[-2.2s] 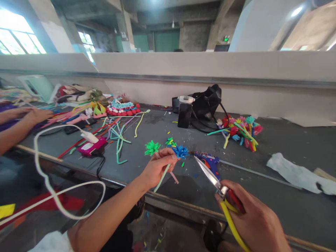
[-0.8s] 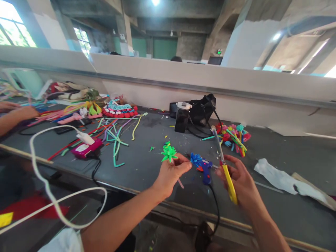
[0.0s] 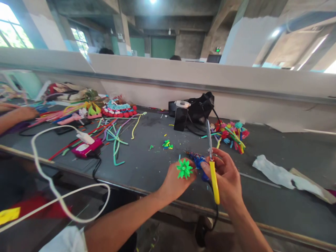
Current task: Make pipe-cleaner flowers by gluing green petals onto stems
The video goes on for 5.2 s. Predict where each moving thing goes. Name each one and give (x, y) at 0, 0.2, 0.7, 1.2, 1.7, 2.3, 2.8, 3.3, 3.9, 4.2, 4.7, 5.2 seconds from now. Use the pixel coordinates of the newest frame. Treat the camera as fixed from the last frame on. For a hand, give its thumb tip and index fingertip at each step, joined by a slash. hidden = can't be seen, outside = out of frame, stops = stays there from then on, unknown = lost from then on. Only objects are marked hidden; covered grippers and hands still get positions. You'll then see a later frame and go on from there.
scissors with red and yellow handles: (212, 162) (213, 162) (221, 162) (232, 170) (235, 174) stops
green and blue pipe-cleaner flowers: (188, 167) (195, 174) (194, 176) (196, 171) (200, 191) (186, 160) (176, 151) (174, 153) (165, 190) (165, 196) (163, 194) (185, 167)
left hand: (198, 172)/(194, 173) (196, 176)/(193, 176) (185, 166)/(192, 165) (198, 182)/(195, 180) (201, 210)/(200, 205) (194, 165)/(189, 167) (186, 154)/(183, 157) (187, 160)/(188, 163) (173, 186)/(174, 185) (169, 181)/(171, 178) (167, 172)/(169, 171) (172, 150)/(172, 149)
right hand: (201, 165)/(210, 151) (202, 165)/(210, 152) (212, 164)/(219, 154) (234, 167)/(235, 162) (198, 186)/(188, 179) (243, 154)/(237, 157) (184, 172)/(184, 161) (182, 173)/(178, 173) (176, 226)/(169, 237) (171, 234)/(163, 244) (174, 230)/(167, 241) (194, 207)/(185, 213)

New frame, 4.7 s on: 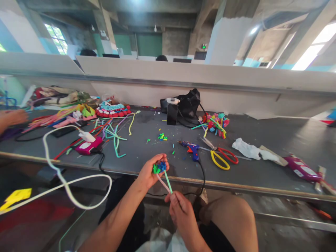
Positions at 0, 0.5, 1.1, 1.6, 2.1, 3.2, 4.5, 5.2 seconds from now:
green and blue pipe-cleaner flowers: (161, 172) (176, 148) (173, 144) (167, 143) (150, 143) (173, 173) hidden (177, 133)
left hand: (163, 157)/(165, 156) (166, 139)/(166, 138) (177, 149)/(182, 151) (174, 147)/(175, 153) (157, 140)/(160, 145) (176, 180)/(171, 192) (150, 141)/(151, 135) (151, 144)/(155, 139)
right hand: (172, 193)/(167, 203) (184, 172)/(179, 180) (180, 163)/(178, 171) (171, 157)/(172, 167) (158, 217)/(159, 221) (172, 180)/(170, 185) unknown

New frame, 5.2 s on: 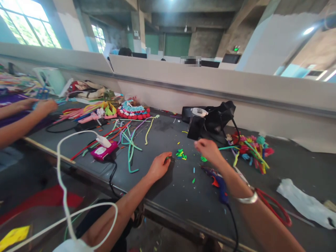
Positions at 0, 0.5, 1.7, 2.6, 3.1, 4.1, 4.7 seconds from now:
left hand: (169, 160)/(173, 155) (164, 157)/(168, 151) (162, 154)/(162, 150) (163, 152)/(165, 158) (177, 161)/(177, 157) (202, 187)/(206, 178) outside
right hand: (197, 143)/(197, 148) (180, 154)/(176, 153) (175, 134)/(177, 131) (184, 154)/(180, 155) (190, 175)/(189, 171) (212, 187)/(207, 184) outside

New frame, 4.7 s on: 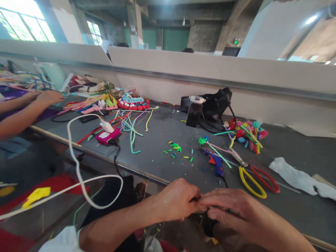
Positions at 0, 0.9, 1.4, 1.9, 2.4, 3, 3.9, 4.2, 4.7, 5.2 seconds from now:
teal pipe cleaner: (131, 140) (131, 140) (131, 140) (131, 140) (131, 140) (131, 140) (135, 133) (166, 155) (167, 155) (153, 143)
small green and yellow petal pieces: (175, 148) (175, 148) (175, 148) (175, 148) (178, 147) (173, 145) (164, 141) stops
left hand: (203, 208)/(197, 212) outside/(235, 242) (215, 191)/(221, 178) (167, 146)/(171, 136) (198, 162)/(192, 147) (171, 136)/(172, 136) (144, 133)/(141, 135) (167, 145)/(166, 150) (162, 140)/(162, 142) (137, 128)/(136, 129)
right hand: (210, 215)/(195, 208) (200, 161)/(196, 163) (196, 162)/(187, 166) (195, 168)/(189, 166) (203, 155)/(197, 152) (201, 155)/(196, 155) (184, 169)/(178, 169) (183, 160)/(180, 157) (172, 168)/(168, 171) (180, 171)/(178, 178)

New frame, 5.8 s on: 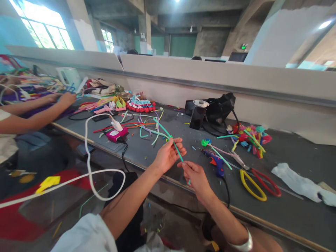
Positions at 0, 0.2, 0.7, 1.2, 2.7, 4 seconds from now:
teal pipe cleaner: (175, 146) (170, 148) (173, 156) (156, 156) (186, 137) (147, 139)
pair of light green pipe cleaners: (156, 133) (156, 133) (156, 133) (156, 133) (152, 134) (140, 131)
left hand: (174, 139)/(178, 142) (165, 134)/(165, 139) (171, 138)/(172, 144) (145, 126)/(147, 132) (150, 132)/(154, 131) (147, 134)/(143, 129)
right hand: (182, 162)/(179, 167) (176, 170)/(172, 178) (184, 166)/(182, 160) (169, 183)/(164, 191) (188, 161)/(188, 159) (157, 133)/(159, 132)

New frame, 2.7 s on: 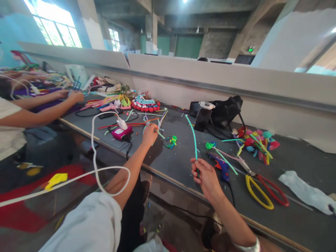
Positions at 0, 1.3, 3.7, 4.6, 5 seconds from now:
teal pipe cleaner: (194, 139) (154, 139) (154, 139) (161, 143) (142, 131)
pair of light green pipe cleaners: (159, 134) (146, 130) (146, 159) (197, 152) (197, 152)
left hand: (155, 132)/(159, 130) (151, 133)/(148, 129) unknown
right hand: (194, 163)/(193, 161) (162, 133)/(164, 132) (158, 180)/(159, 191) (205, 182)/(199, 185) (205, 183)/(199, 186)

